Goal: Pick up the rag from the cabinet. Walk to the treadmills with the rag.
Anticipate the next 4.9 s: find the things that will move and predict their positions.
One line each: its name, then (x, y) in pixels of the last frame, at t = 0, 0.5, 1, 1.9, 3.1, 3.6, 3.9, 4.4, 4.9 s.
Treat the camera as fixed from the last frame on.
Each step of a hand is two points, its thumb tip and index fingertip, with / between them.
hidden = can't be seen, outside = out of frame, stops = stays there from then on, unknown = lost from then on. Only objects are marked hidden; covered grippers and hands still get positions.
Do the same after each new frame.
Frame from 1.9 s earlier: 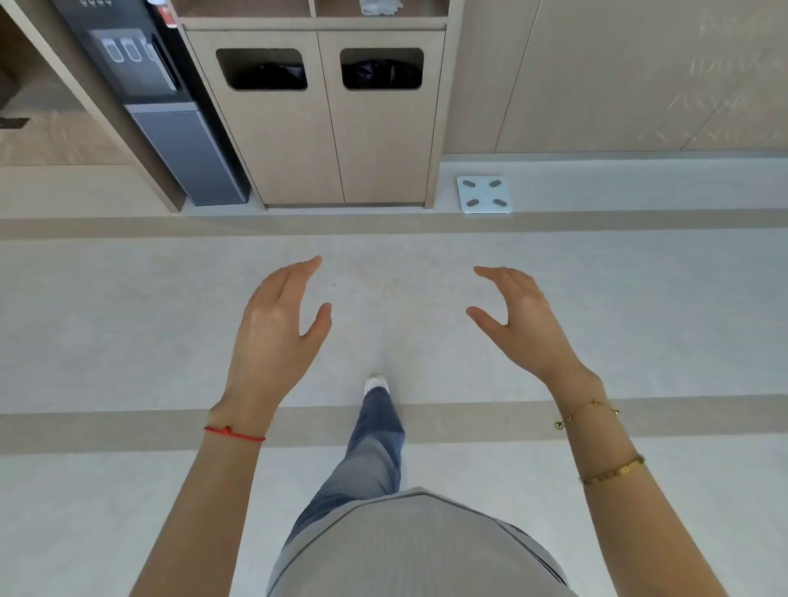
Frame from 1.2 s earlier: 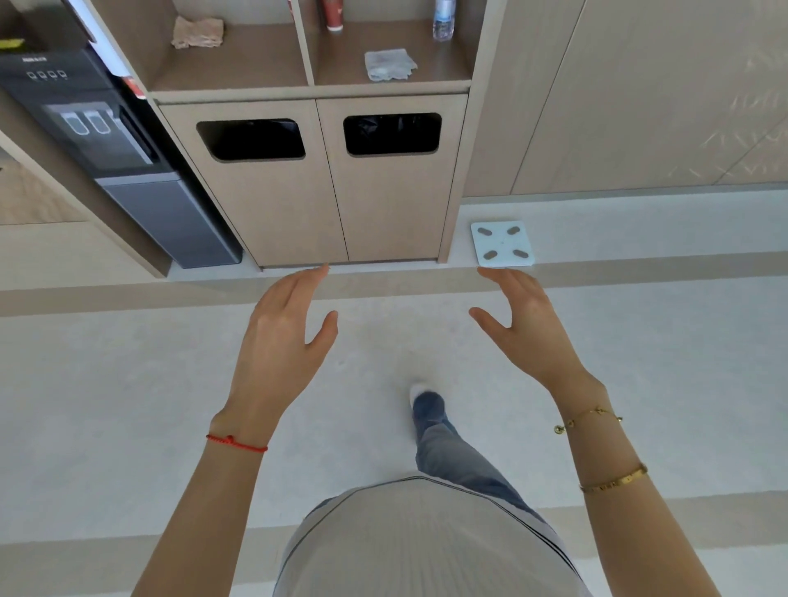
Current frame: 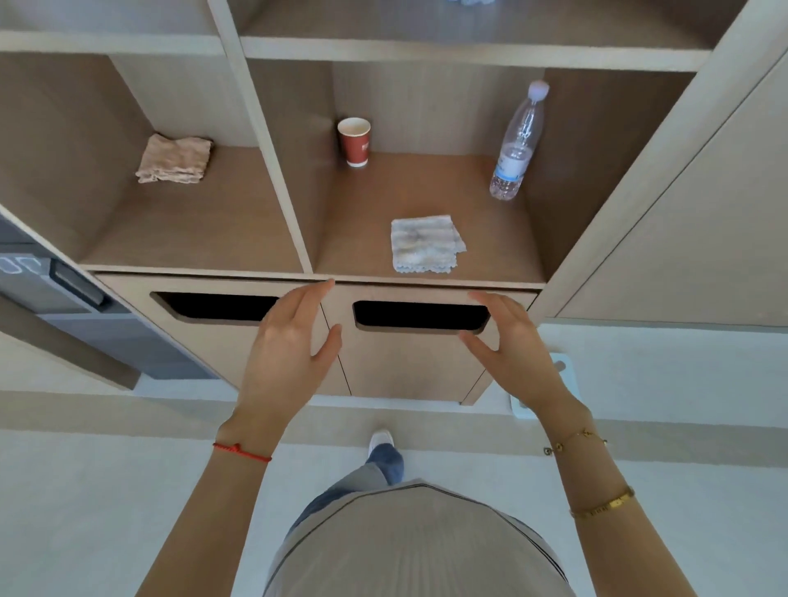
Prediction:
light gray rag: (426, 244) (426, 244) (422, 244) (464, 267) outside hidden hidden hidden hidden
left hand: (333, 329)/(327, 284) (358, 248)/(359, 223) (368, 272)/(365, 253) (389, 267)/(396, 249) outside outside unknown
right hand: (462, 332)/(470, 295) (440, 237)/(453, 213) (423, 240)/(453, 220) (476, 266)/(484, 257) outside unknown

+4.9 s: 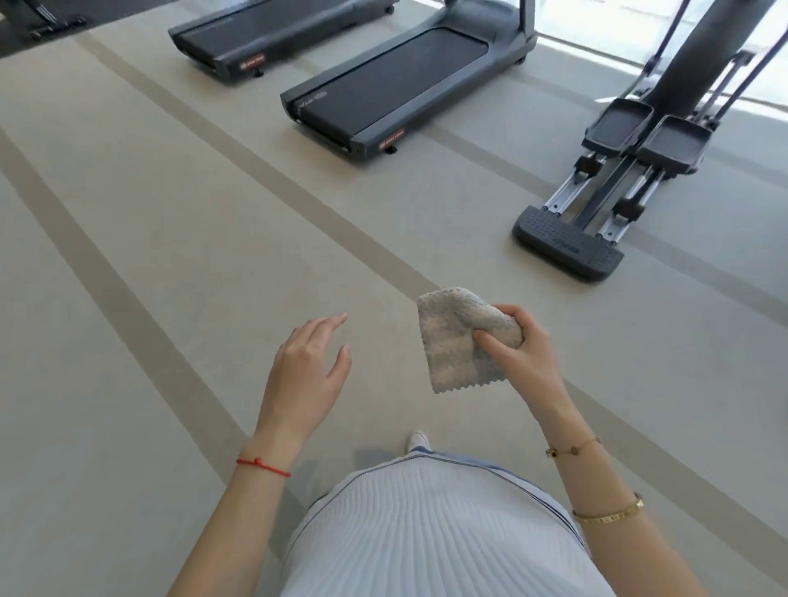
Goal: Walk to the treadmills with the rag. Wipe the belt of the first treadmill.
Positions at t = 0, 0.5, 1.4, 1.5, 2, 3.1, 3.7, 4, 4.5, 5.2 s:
light gray rag: (463, 337) (443, 189) (416, 34) (413, 18) outside outside (348, 53) (342, 90) (345, 98) (332, 89)
left hand: (340, 348)/(340, 318) (358, 194)/(355, 177) (356, 33)/(354, 24) (356, 19)/(353, 10) outside outside (336, 67)/(332, 66) (334, 102)/(330, 100) (336, 114)/(330, 112) (336, 113)/(328, 112)
right hand: (479, 334)/(482, 317) (454, 187)/(454, 173) (423, 32)/(423, 23) (420, 16)/(420, 8) outside outside (350, 49)/(346, 46) (344, 87)/(340, 83) (343, 106)/(336, 100) (328, 95)/(323, 90)

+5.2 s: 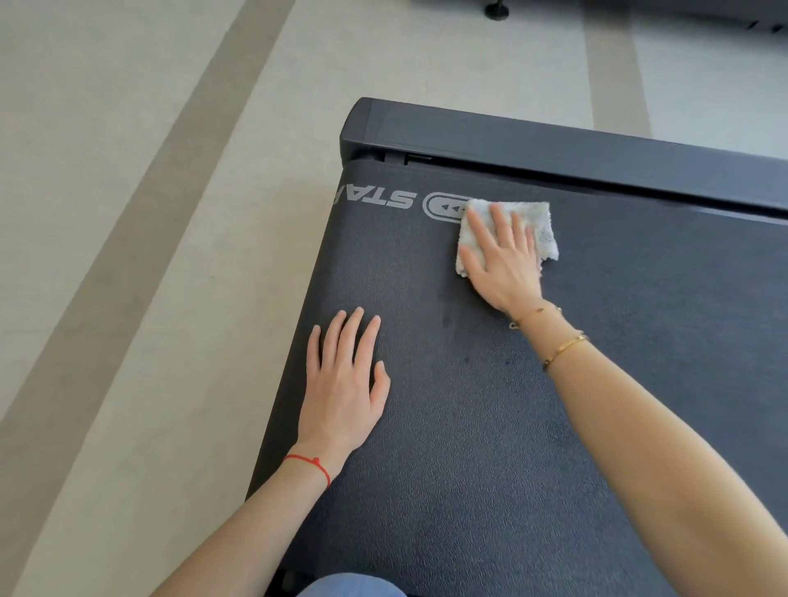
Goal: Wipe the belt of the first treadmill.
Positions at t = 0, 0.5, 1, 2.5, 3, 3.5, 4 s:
light gray rag: (507, 236) (475, 204) (420, 189) (468, 286) (459, 325) (458, 326) (467, 402)
left hand: (375, 361)/(369, 321) (374, 362)/(369, 322) (374, 361)/(369, 323) (363, 363)/(365, 329) (331, 426)/(337, 390) (306, 457)/(313, 422) (323, 453)/(322, 413)
right hand: (468, 246)/(474, 211) (440, 206)/(440, 178) (385, 192)/(383, 164) (438, 296)/(428, 260) (429, 338)/(416, 300) (428, 338)/(417, 299) (445, 419)/(428, 377)

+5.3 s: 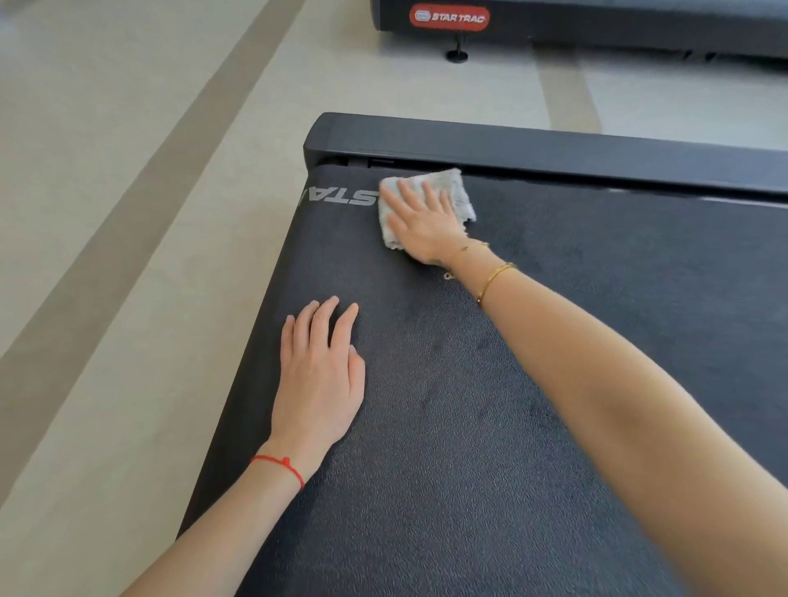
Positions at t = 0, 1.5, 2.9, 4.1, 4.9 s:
light gray rag: (425, 208) (509, 335) (523, 442) (519, 283) (536, 227)
left hand: (343, 346)/(344, 310) (349, 347)/(346, 310) (376, 344)/(375, 305) (434, 340)/(422, 302) (438, 341)/(420, 304)
right hand: (392, 213)/(386, 186) (474, 343)/(464, 302) (491, 463)/(472, 406) (493, 299)/(477, 264) (519, 236)/(512, 202)

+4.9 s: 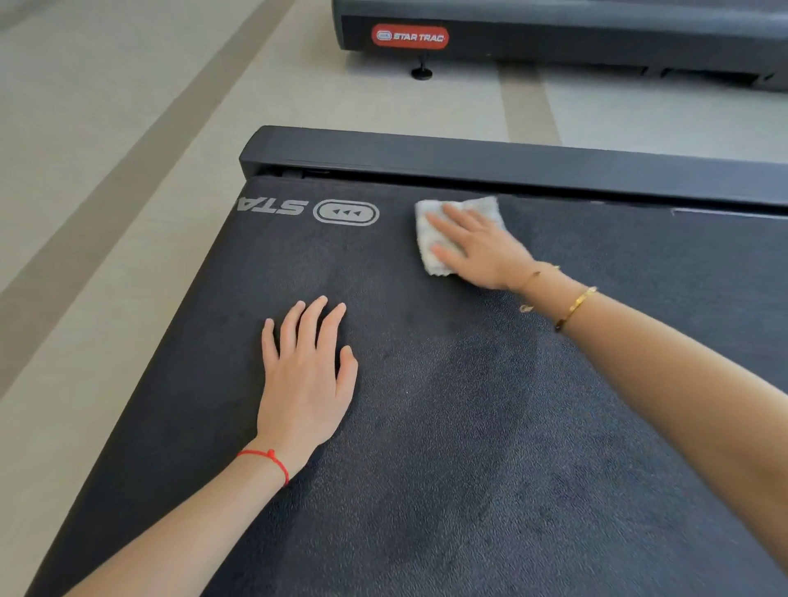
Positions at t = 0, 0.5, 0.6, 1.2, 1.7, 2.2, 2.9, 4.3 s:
light gray rag: (459, 233) (459, 268) (491, 253) (486, 375) (528, 389) (508, 447) (592, 373) (568, 261)
left hand: (342, 348)/(333, 311) (341, 349)/(333, 314) (341, 348)/(333, 313) (342, 347)/(335, 311) (341, 349)/(334, 310) (339, 349)/(334, 311) (341, 349)/(334, 311) (442, 351)/(429, 311)
right hand: (441, 242)/(437, 209) (437, 285)/(427, 247) (463, 267)/(461, 232) (460, 390)/(445, 342) (498, 406)/(486, 357) (505, 469)/(480, 411) (557, 379)/(550, 336) (539, 273)/(528, 244)

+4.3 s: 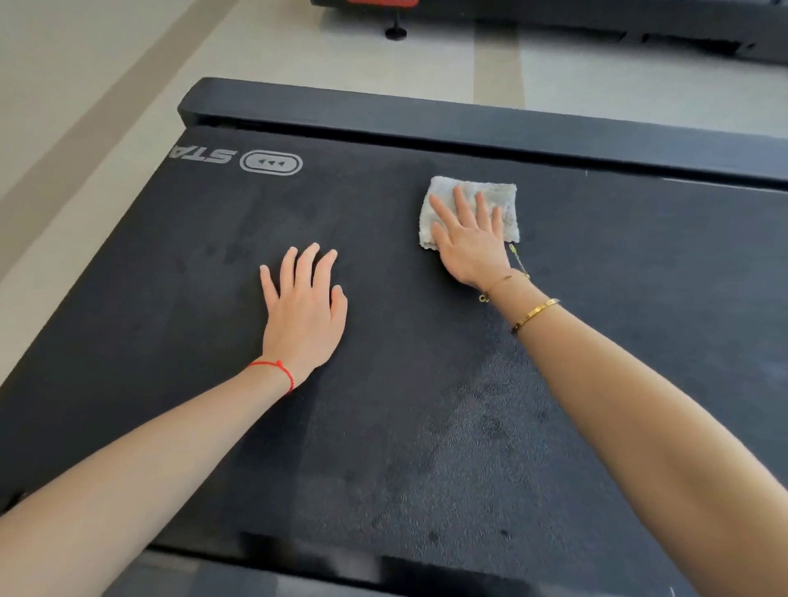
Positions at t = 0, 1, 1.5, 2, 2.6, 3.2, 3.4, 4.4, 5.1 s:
light gray rag: (469, 213) (488, 175) (454, 233) (424, 389) (392, 454) (444, 425) (519, 310) (574, 256) (543, 184)
left hand: (333, 288)/(328, 253) (332, 289)/(326, 255) (330, 289)/(323, 255) (330, 289)/(325, 255) (324, 292)/(322, 259) (321, 296)/(321, 263) (322, 296)/(320, 263) (417, 297)/(418, 262) (425, 305)/(422, 269)
right hand: (439, 223)/(436, 197) (468, 185)/(464, 160) (443, 248)/(427, 218) (418, 426)/(388, 382) (391, 492)/(357, 446) (438, 458)/(410, 408) (491, 320)/(486, 282) (548, 267)/(543, 235) (513, 191)/(511, 166)

